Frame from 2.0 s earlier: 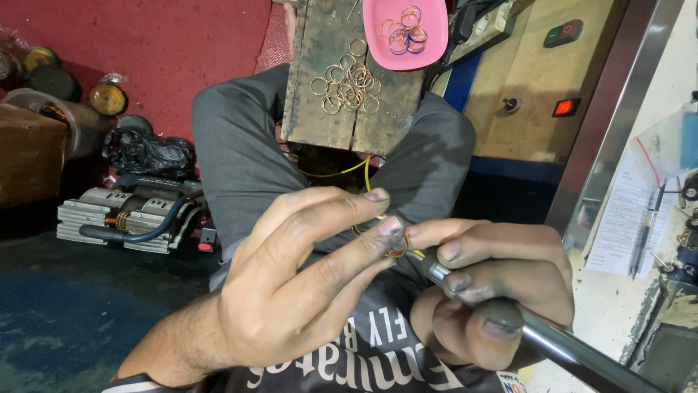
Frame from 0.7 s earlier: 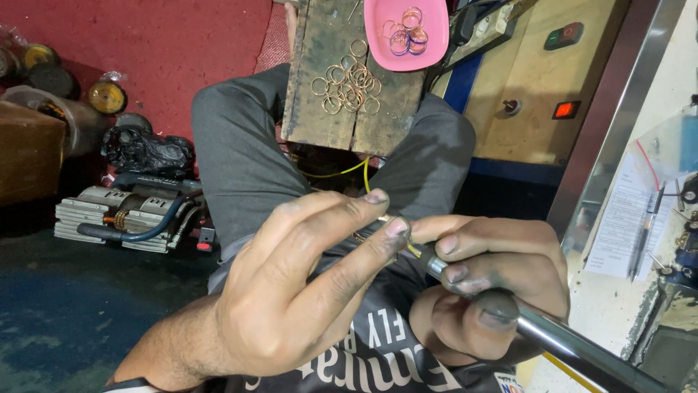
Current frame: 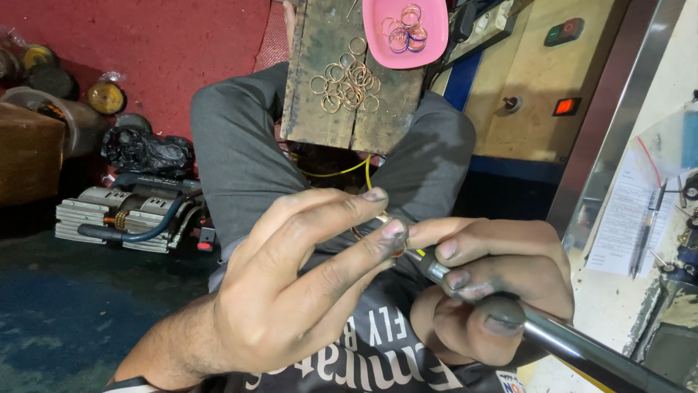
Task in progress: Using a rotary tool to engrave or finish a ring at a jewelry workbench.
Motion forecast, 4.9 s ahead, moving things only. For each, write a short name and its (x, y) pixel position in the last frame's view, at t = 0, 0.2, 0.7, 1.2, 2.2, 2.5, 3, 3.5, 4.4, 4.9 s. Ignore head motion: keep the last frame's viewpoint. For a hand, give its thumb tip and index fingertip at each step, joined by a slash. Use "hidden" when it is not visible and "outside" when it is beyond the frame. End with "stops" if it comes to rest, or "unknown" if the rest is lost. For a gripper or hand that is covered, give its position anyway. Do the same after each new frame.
rose-gold jewelry band: (390, 238) (392, 240) (394, 242) (395, 244) (396, 244) (396, 244) (395, 248) (386, 227) (379, 227) (378, 228)
right hand: (513, 299)/(460, 283) (515, 301)/(464, 285) (508, 302)/(465, 282) (514, 303)/(465, 287) (508, 308)/(463, 286) (514, 310)/(460, 288) (510, 320)/(463, 296) (499, 316)/(468, 291) (476, 306)/(471, 285) (491, 297)/(469, 285)

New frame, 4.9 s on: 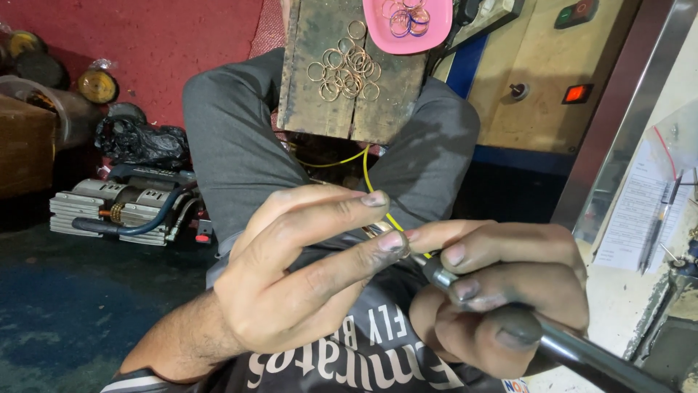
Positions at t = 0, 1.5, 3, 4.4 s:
rose-gold jewelry band: (380, 230) (396, 244) (388, 225) (393, 242)
metal rotary tool handpiece: (544, 335) (539, 335) (543, 333) (536, 322)
left hand: (370, 256)/(391, 237) (393, 250)/(390, 228) (382, 249)/(394, 238) (391, 245)/(391, 228)
right hand: (504, 309)/(477, 290) (445, 302)/(476, 293) (519, 313)/(475, 293) (500, 294)/(463, 282)

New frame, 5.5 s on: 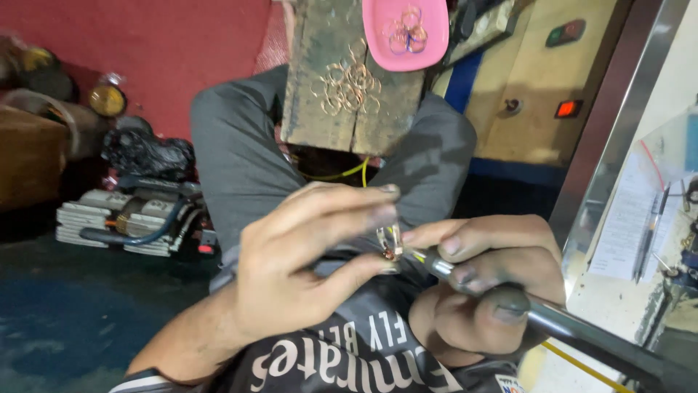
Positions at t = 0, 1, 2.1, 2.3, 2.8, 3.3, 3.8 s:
rose-gold jewelry band: (390, 240) (316, 179) (358, 204) (346, 213) (345, 229) (338, 237) (345, 243)
metal rotary tool handpiece: (537, 316) (512, 309) (551, 331) (544, 335) (533, 351) (519, 345) (518, 338)
left hand: (392, 265)/(391, 215) (326, 215)/(318, 208) (350, 239)/(344, 214) (362, 248)/(346, 228) (363, 266)/(345, 236) (364, 274)/(345, 255) (367, 290)/(350, 256)
right hand: (521, 296)/(469, 285) (477, 311)/(460, 230) (514, 331)/(445, 255) (509, 344)/(443, 263) (497, 346)/(447, 275) (473, 335)/(435, 272) (471, 326)/(428, 278)

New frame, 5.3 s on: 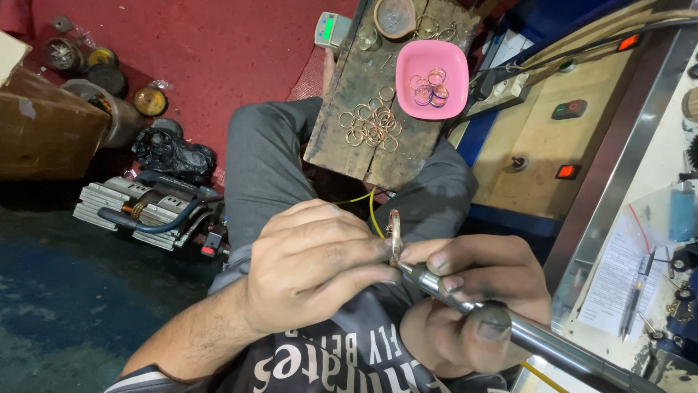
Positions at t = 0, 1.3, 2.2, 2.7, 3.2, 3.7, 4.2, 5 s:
rose-gold jewelry band: (394, 236) (372, 236) (365, 228) (365, 229) (369, 229) (374, 229) (379, 231) (365, 238)
metal rotary tool handpiece: (523, 333) (505, 317) (494, 308) (497, 310) (499, 312) (500, 310) (499, 310) (506, 326)
left hand: (401, 277)/(388, 252) (391, 268)/(378, 244) (389, 251)/(371, 234) (390, 256)/(374, 237) (388, 264)/(378, 241) (388, 268)/(379, 245) stops
right hand: (493, 318)/(452, 289) (466, 289)/(435, 289) (429, 284)/(431, 303) (445, 279)/(439, 310) (445, 293)/(430, 290) (448, 280)/(446, 316) (461, 293)/(445, 299) (466, 307)/(454, 296)

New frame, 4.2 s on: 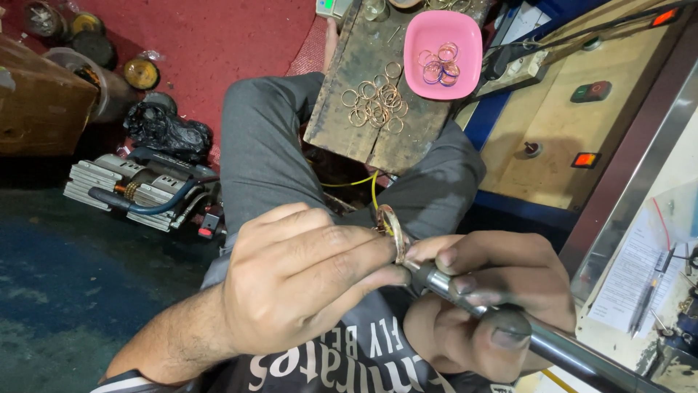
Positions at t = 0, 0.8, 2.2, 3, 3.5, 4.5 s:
rose-gold jewelry band: (393, 231) (377, 241) (376, 242) (373, 241) (373, 240) (380, 247)
metal rotary tool handpiece: (538, 336) (535, 345) (534, 342) (528, 346) (529, 341) (549, 356)
right hand: (487, 308)/(476, 323) (492, 324)/(473, 303) (504, 331)/(470, 308) (489, 328)/(465, 305) (461, 295)/(475, 332) (532, 349)/(486, 315)

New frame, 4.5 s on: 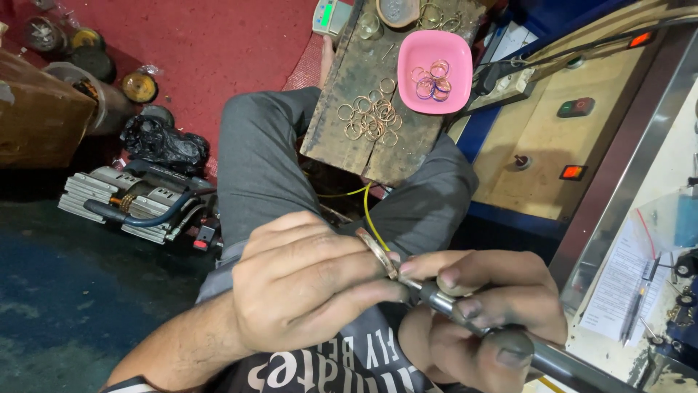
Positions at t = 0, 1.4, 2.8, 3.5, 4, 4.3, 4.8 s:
rose-gold jewelry band: (377, 252) (383, 254) (393, 258) (398, 254) (400, 255) (399, 254) (392, 253)
metal rotary tool handpiece: (537, 353) (518, 367) (531, 362) (532, 360) stops
right hand: (520, 345)/(478, 317) (483, 351)/(467, 326) (514, 358)/(474, 327) (512, 348)/(471, 327) (514, 349)/(472, 327) (510, 347)/(470, 320) (505, 343)/(467, 318)

